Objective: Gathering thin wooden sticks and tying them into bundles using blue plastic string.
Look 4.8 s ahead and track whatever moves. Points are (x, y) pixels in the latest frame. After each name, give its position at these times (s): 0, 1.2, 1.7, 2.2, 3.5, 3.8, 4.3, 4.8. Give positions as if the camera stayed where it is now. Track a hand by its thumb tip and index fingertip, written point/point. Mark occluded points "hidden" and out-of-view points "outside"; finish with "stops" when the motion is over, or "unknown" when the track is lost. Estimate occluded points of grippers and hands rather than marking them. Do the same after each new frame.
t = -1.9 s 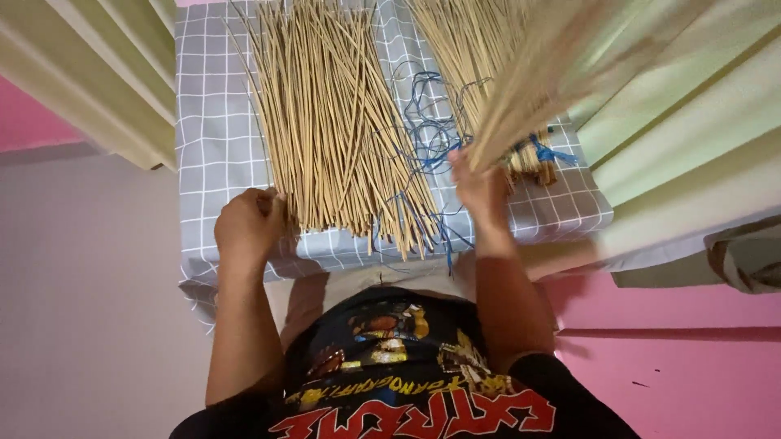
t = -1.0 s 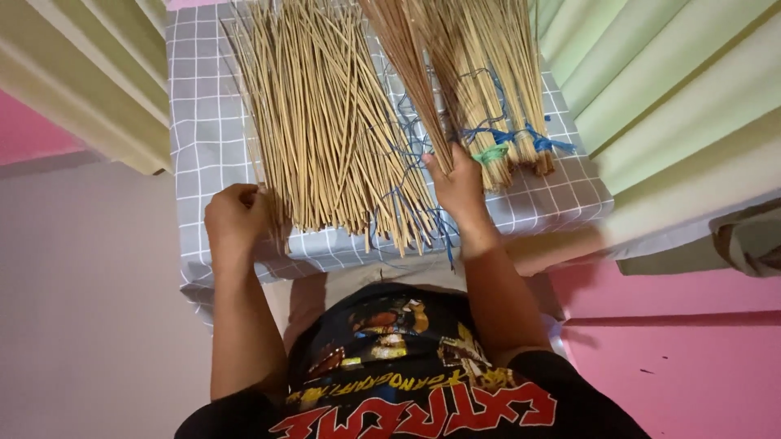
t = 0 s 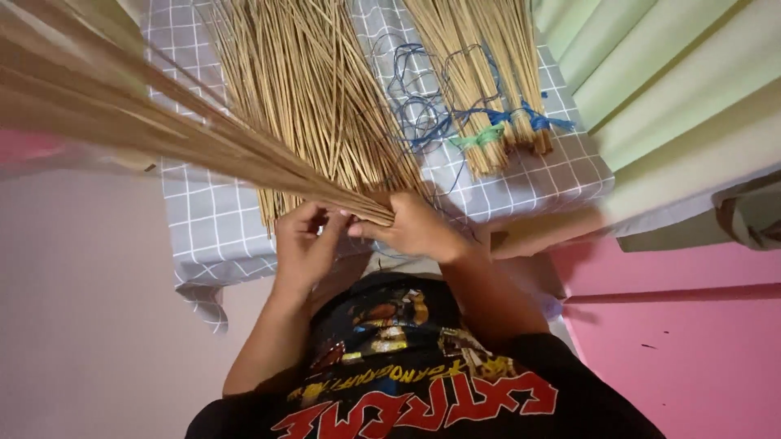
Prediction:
bundle of thin wooden sticks: (195, 137) (173, 207) (181, 225) (177, 156) (182, 182) (198, 277) (196, 314) (207, 321)
left hand: (347, 212)/(346, 211) (271, 207)/(291, 222) (230, 202)/(247, 212) (285, 161)/(285, 192) (358, 263)/(379, 242) (339, 283)/(340, 287) (301, 289)/(284, 281) (303, 288)/(292, 280)
right hand: (351, 232)/(371, 230) (349, 250)/(335, 233) (387, 194)/(354, 161) (331, 234)/(338, 210) (356, 276)/(344, 271) (349, 315)/(385, 317) (477, 237)/(492, 242) (433, 264)/(431, 260)

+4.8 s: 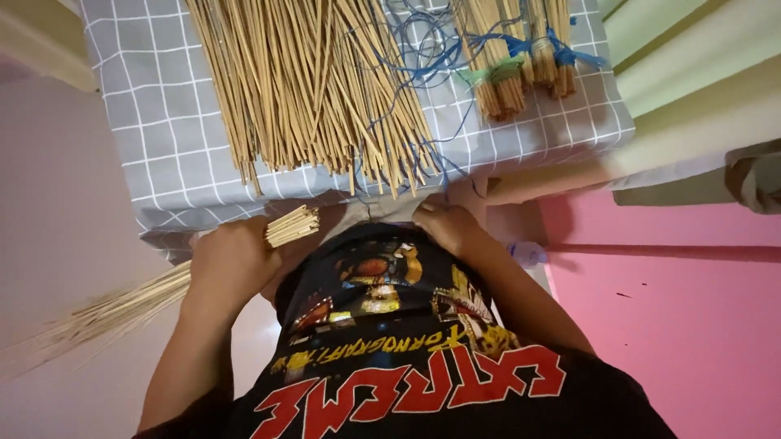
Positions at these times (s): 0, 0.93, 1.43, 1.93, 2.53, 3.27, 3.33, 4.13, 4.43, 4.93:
bundle of thin wooden sticks: (165, 288) (154, 268) (147, 248) (78, 115) (84, 63) outside outside outside outside (94, 121)
blue plastic string: hidden hidden hidden hidden (307, 166) (229, 20) (228, 19) (216, 7) (248, 38) (217, 126)
left hand: (275, 251)/(262, 240) (252, 224)/(240, 220) (254, 211)/(244, 201) (238, 81)/(211, 77) (305, 35)/(275, 41) (155, 13)/outside outside outside outside (260, 18)/(256, 102)

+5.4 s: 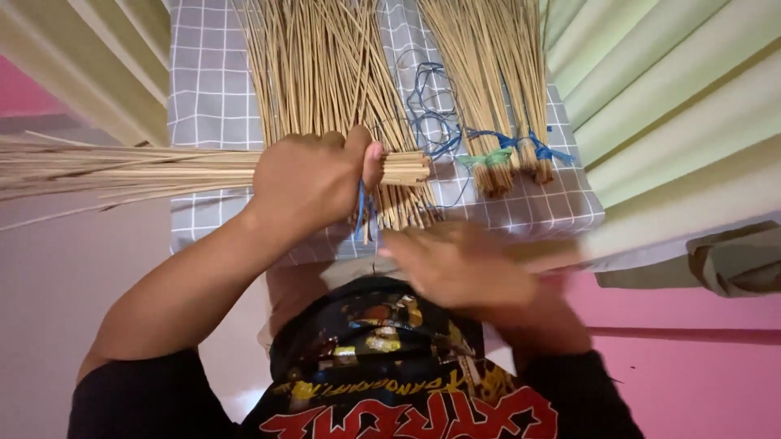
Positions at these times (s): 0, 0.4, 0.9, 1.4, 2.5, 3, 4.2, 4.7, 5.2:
bundle of thin wooden sticks: (201, 171) (222, 187) (226, 178) (222, 156) (216, 161) (213, 177) (222, 191) (223, 188) (217, 179)
blue plastic string: (364, 198) (376, 238) (395, 188) (381, 175) (370, 187) (372, 187) (378, 205) (387, 203) (375, 187)
left hand: (369, 155)/(347, 158) (393, 189)/(366, 188) (387, 185)/(361, 180) (382, 167)/(343, 162) (360, 163)/(343, 158) (357, 175)/(340, 168) (363, 168)/(342, 166) (369, 193)/(351, 184) (357, 176)/(340, 170)
right hand: (404, 240)/(372, 226) (396, 129)/(388, 136) (415, 145)/(417, 155) (420, 183)/(427, 196) (389, 237)/(366, 239) (377, 223)/(371, 231) (405, 220)/(377, 222) (416, 157)/(409, 160) (416, 217)/(380, 231)

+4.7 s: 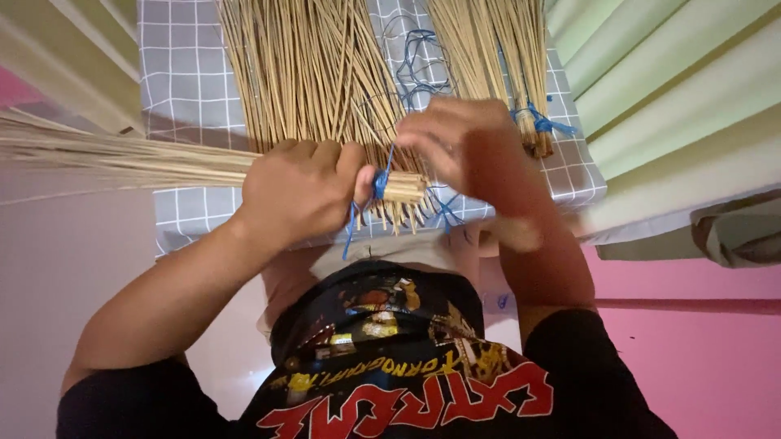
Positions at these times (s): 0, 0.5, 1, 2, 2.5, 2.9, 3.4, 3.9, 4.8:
bundle of thin wooden sticks: (207, 168) (201, 159) (201, 164) (208, 184) (221, 127) (325, 74) (357, 79) (358, 119) (353, 113)
blue plastic string: (381, 183) (368, 166) (365, 162) (378, 186) (382, 210) (410, 187) (405, 188) (410, 193) (399, 193)
left hand: (361, 173)/(343, 164) (349, 155)/(331, 149) (345, 147)/(327, 145) (354, 175)/(343, 170) (386, 189)/(373, 175) (419, 162)/(410, 152) (421, 191)/(418, 182) (400, 191)/(404, 181) (394, 191)/(399, 185)
right hand: (411, 134)/(403, 137) (411, 197)/(373, 213) (369, 220)/(356, 224) (362, 208)/(359, 197) (392, 220)/(385, 222) (409, 193)/(406, 193) (426, 184)/(416, 180) (409, 198)/(403, 177) (403, 185)/(394, 172)

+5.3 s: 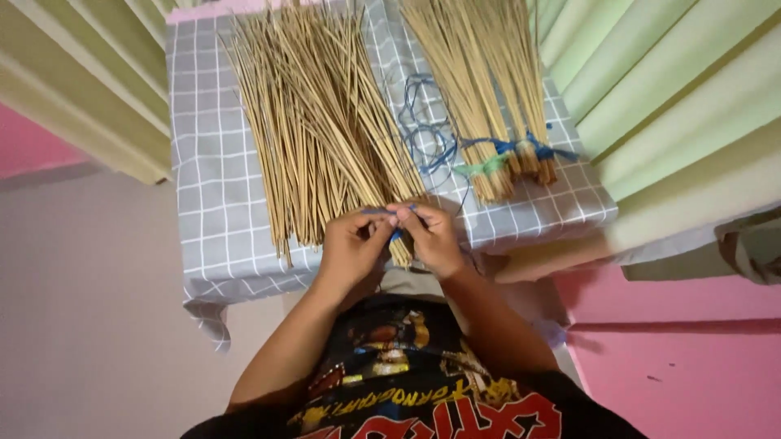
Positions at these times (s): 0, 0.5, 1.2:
left hand: (394, 225)/(397, 220) (377, 227)/(382, 218) (380, 230)/(384, 216)
right hand: (401, 209)/(387, 207) (407, 219)/(396, 215) (397, 227)/(383, 223)

